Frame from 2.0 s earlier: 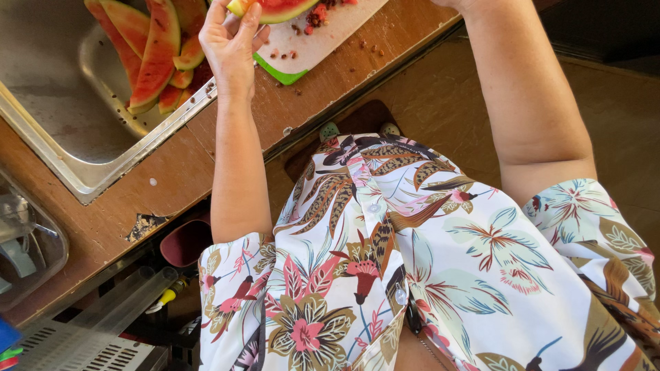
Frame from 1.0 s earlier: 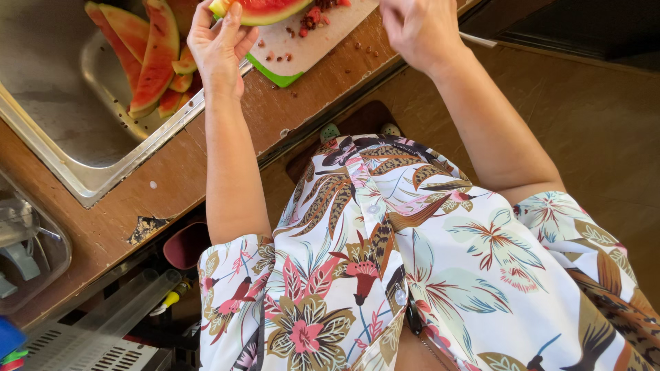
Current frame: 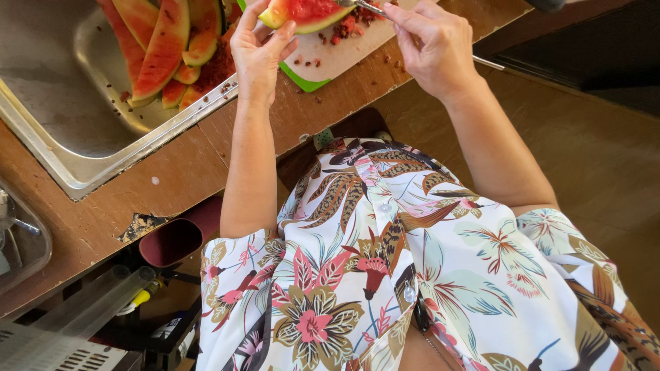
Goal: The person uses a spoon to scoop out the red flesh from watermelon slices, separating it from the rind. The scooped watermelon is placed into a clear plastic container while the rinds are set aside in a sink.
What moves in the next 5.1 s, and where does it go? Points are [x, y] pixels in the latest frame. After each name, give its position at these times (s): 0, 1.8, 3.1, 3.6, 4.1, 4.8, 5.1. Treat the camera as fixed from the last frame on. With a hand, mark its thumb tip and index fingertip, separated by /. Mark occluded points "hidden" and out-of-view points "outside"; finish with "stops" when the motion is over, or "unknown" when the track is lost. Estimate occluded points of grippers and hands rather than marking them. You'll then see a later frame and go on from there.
long metal spoon: [407, 25] [431, 17] [379, 46] [389, 46] [384, 34] stops
left hand: [289, 27]/outside [288, 24]/[281, 4] [288, 28]/[281, 2] [290, 29]/[285, 5] [292, 32]/[284, 5] [295, 34]/[283, 8] [297, 36]/[287, 10]
right hand: [400, 29]/[388, 15] [410, 21]/[399, 14] [367, 43]/[355, 31] [371, 41]/[360, 31] [374, 38]/[361, 24] [367, 36]/[356, 20] [369, 35]/[356, 22]

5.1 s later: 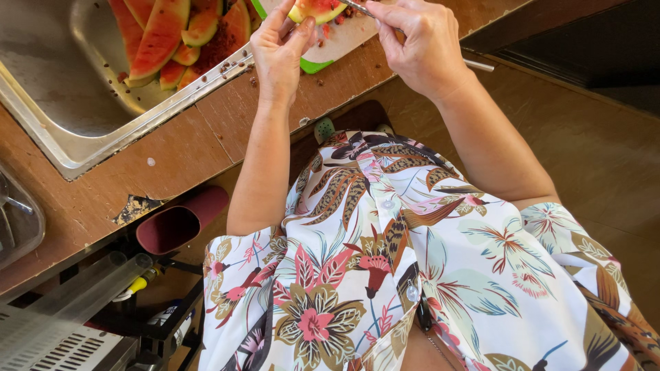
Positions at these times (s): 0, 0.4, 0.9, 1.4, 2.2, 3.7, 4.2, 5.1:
watermelon slice: [319, 7] [320, 8] [323, 4] [321, 4] outside outside outside [338, 3]
long metal spoon: [397, 25] [412, 15] [392, 28] [420, 35] [415, 39] outside [452, 48] [393, 64]
left hand: [308, 20]/outside [305, 20]/outside [302, 21]/outside [299, 20]/outside [314, 30]/outside [322, 26]/outside [314, 16]/outside [284, 32]/[284, 17]
right hand: [385, 22]/[372, 7] [397, 18]/[383, 5] [380, 27]/[366, 18] [397, 31]/[387, 23] [396, 38]/[388, 19] [418, 27]/[408, 21] [420, 44]/[413, 29] [372, 62]/[364, 46]

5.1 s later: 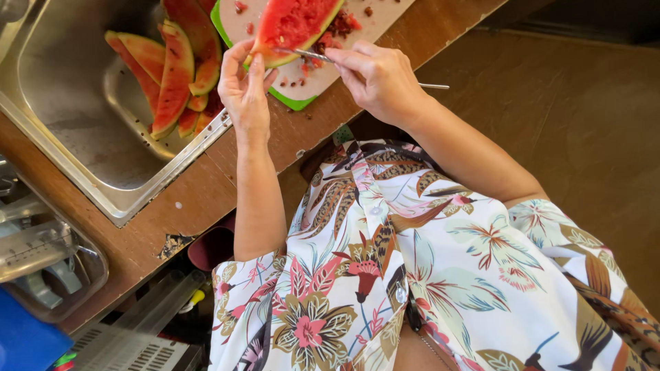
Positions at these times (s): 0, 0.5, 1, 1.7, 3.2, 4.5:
watermelon slice: [300, 18] [298, 19] [297, 20] [284, 9] [279, 8] [270, 22]
long metal spoon: [356, 68] [354, 61] [334, 35] [407, 9] outside outside
left hand: [256, 59]/[253, 45] [257, 64]/[255, 48] [257, 61]/[251, 44] [258, 65]/[229, 46] [260, 60]/[236, 33] [255, 59]/[234, 37]
right hand: [342, 68]/[330, 55] [334, 59]/[324, 50] [350, 34]/[340, 30] [420, 4]/outside [483, 25]/outside [455, 11]/outside

